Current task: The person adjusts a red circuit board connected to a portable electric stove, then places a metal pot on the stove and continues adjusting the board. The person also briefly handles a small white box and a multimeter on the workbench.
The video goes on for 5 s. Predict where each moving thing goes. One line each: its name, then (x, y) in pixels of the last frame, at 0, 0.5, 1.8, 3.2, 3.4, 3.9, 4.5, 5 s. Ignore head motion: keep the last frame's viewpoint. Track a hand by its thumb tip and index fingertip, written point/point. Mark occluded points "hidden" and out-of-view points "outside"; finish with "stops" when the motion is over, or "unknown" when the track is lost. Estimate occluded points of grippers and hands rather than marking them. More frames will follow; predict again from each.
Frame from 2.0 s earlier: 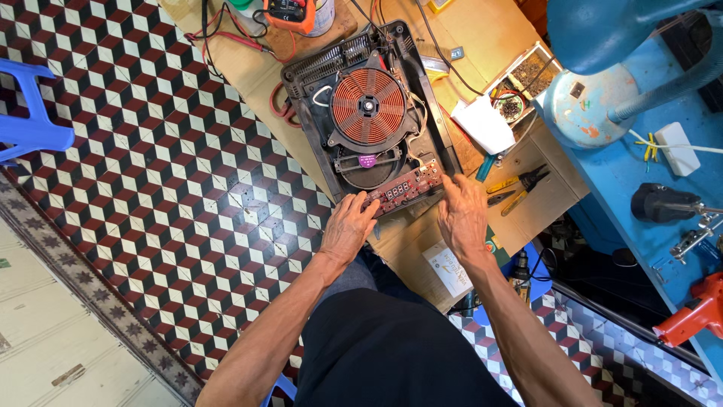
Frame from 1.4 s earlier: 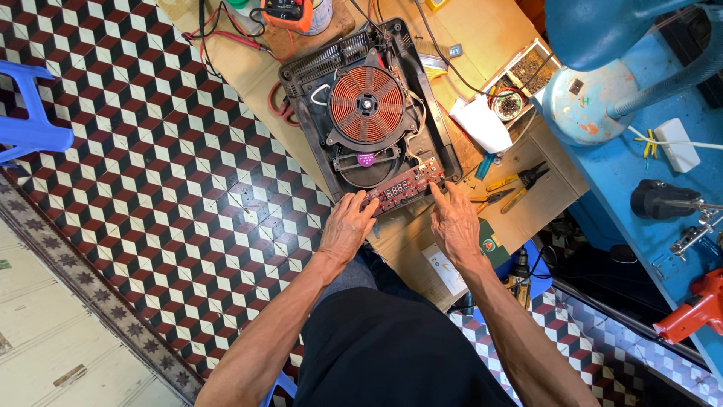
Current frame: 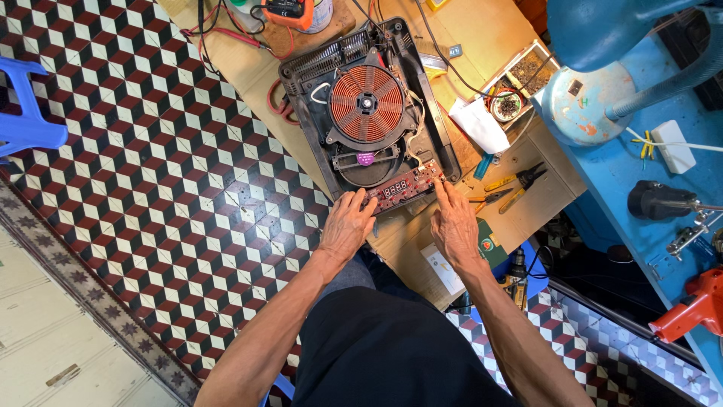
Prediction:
left hand: (372, 222)/(374, 198) (369, 223)/(367, 193) (350, 216)/(348, 197) (360, 223)/(349, 196) (359, 224)/(348, 199) (359, 219)/(348, 195) (354, 216)/(344, 189) (355, 218)/(344, 190)
right hand: (439, 214)/(439, 179) (439, 216)/(445, 178) (452, 230)/(466, 196) (452, 201)/(455, 177) (449, 195)/(451, 175) (445, 194)/(447, 177) (443, 202)/(446, 175) (440, 201)/(446, 174)

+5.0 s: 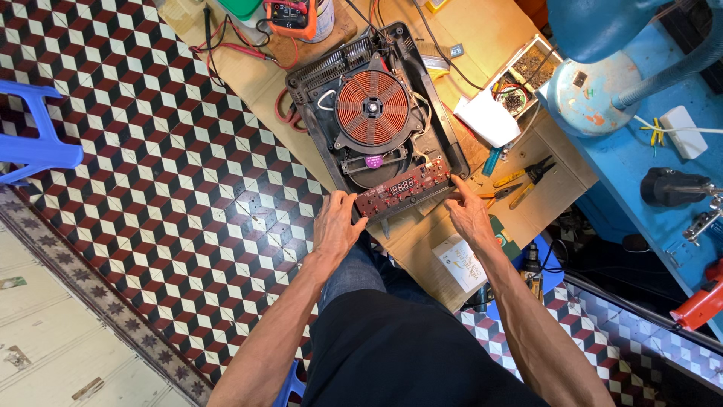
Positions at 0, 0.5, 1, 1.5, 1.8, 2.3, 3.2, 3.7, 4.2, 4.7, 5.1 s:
white calendar page with purple 24: (487, 119) (487, 119) (487, 119) (487, 119) (487, 119) (487, 119) (487, 119) (487, 119) (487, 119) (500, 101) (500, 81)
left hand: (365, 222)/(353, 195) (367, 221)/(356, 197) (370, 222)/(358, 199) (369, 222)/(356, 195) (368, 225)/(357, 196) (369, 228)/(358, 198) (348, 203)/(342, 212) (334, 168)/(333, 158) (279, 134)/(282, 149) (261, 123)/(263, 134) (288, 118)/(291, 125)
right hand: (449, 202)/(454, 174) (450, 200)/(455, 173) (448, 202)/(457, 172) (449, 205)/(459, 175) (449, 207)/(461, 176) (447, 207)/(459, 176) (470, 197)/(459, 207) (482, 193)/(478, 188) (506, 140)/(546, 131) (513, 127)/(542, 116) (502, 126)/(502, 128)

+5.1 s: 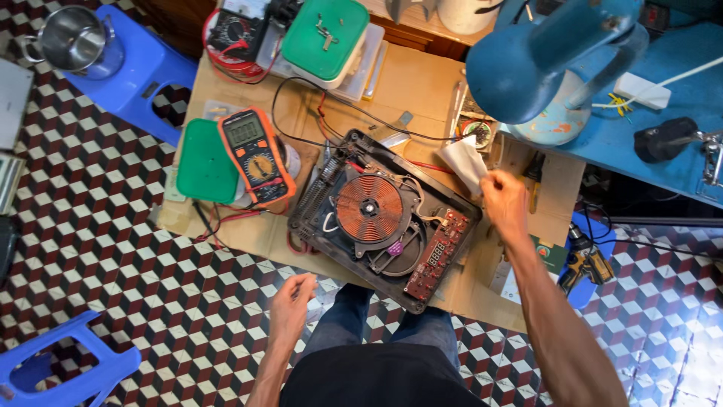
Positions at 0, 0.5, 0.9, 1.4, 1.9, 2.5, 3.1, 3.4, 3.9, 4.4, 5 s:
white calendar page with purple 24: (465, 162) (366, 207) (359, 215) (264, 291) (171, 369) (81, 366) (107, 230) (116, 232) (40, 184) (18, 240) outside
left hand: (311, 279)/(314, 278) (342, 227)/(341, 220) (341, 237)/(339, 225) (274, 282)/(284, 276) (184, 350)/(198, 337) (75, 337)/(90, 330) (67, 150)/(77, 149) (72, 89)/(94, 104) (98, 98)/(114, 103) (84, 181)/(117, 208) (71, 366)/(91, 359)
right hand: (485, 178)/(484, 177) (366, 243)/(365, 235) (367, 253)/(366, 245) (318, 305)/(309, 290) (222, 329)/(226, 313) (135, 324)/(145, 314) (152, 242)/(153, 234) (141, 252)/(152, 232) (65, 206)/(80, 199) (45, 235)/(57, 233) outside/(90, 394)

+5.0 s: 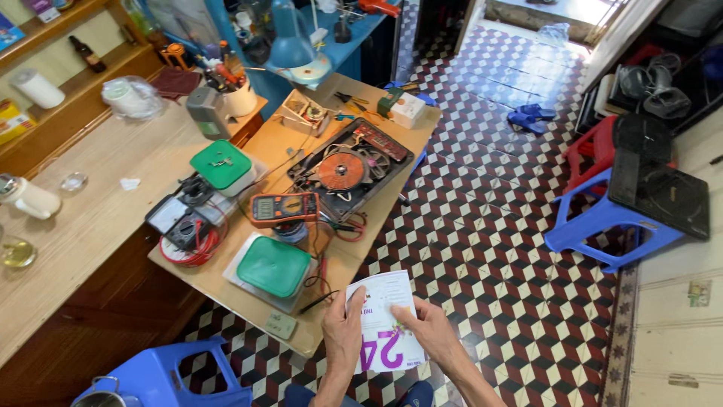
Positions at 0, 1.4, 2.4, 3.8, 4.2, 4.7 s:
white calendar page with purple 24: (384, 321) (398, 132) (399, 100) (487, 48) (458, 55) (446, 45)
left hand: (359, 295)/(362, 297) (374, 137)/(377, 143) (384, 108)/(382, 115) (482, 50)/(482, 55) (456, 57)/(455, 61) (442, 48)/(440, 55)
right hand: (398, 311)/(389, 311) (410, 102)/(407, 113) (408, 74)/(409, 85) (531, 11)/(524, 27) (492, 22)/(489, 34) (436, 48)/(437, 55)

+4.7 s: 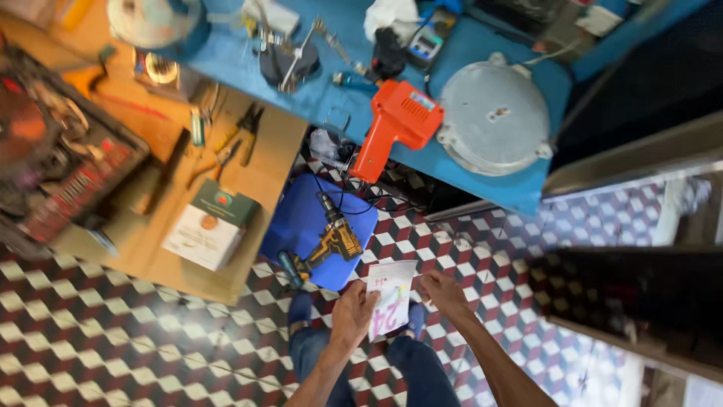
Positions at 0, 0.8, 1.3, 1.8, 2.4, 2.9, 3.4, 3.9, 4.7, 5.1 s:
white calendar page with purple 24: (390, 297) (393, 196) (384, 184) (385, 174) (381, 172) (381, 175) (379, 179) (380, 183) (382, 181) (383, 177)
small metal electric motor with wires: hidden (404, 146) (399, 142) (394, 169) (384, 176) stops
black tool tray: hidden hidden hidden hidden hidden (394, 117) (391, 134) (388, 141) (394, 138) (394, 138)
left hand: (375, 290)/(368, 289) (386, 201)/(386, 199) (380, 192)/(377, 189) (379, 183)/(377, 182) stops
right hand: (422, 277)/(420, 281) (410, 168)/(412, 169) (402, 150)/(414, 151) (397, 191)/(400, 194) (397, 135)/(408, 114) (397, 136)/(408, 114) (390, 155)/(395, 143) (385, 170)/(390, 158) (370, 129)/(384, 114) (374, 131)/(383, 116)

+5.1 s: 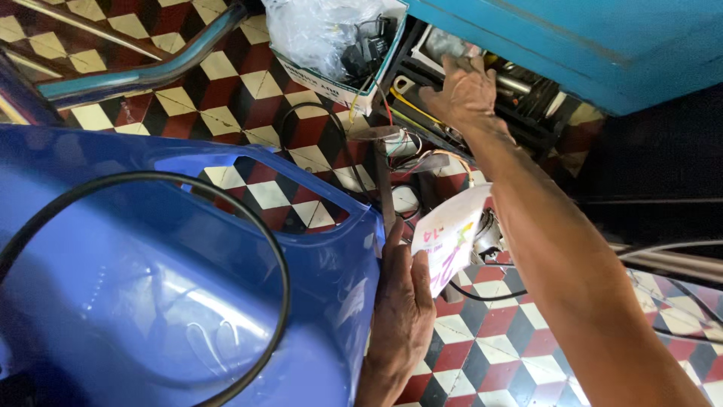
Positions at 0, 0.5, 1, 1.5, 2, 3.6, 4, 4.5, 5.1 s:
white calendar page with purple 24: (450, 237) (451, 248) (432, 251) (440, 264) (425, 259) (443, 306) hidden hidden hidden
black tool tray: (491, 99) (491, 99) (468, 125) (475, 159) (452, 169) stops
small clear plastic bag of parts: (446, 45) (446, 45) (446, 45) (446, 45) (466, 93) hidden hidden hidden hidden
left hand: (426, 261)/(410, 247) (421, 265)/(407, 243) (414, 272)/(400, 237) (411, 281)/(408, 261) (403, 281)/(405, 271) (420, 337)/(421, 314) unknown
right hand: (421, 92)/(448, 52) (435, 115)/(453, 74) (430, 177)/(445, 154) (451, 192)/(466, 174) (493, 66)/(491, 63) (494, 202)/(484, 189) unknown

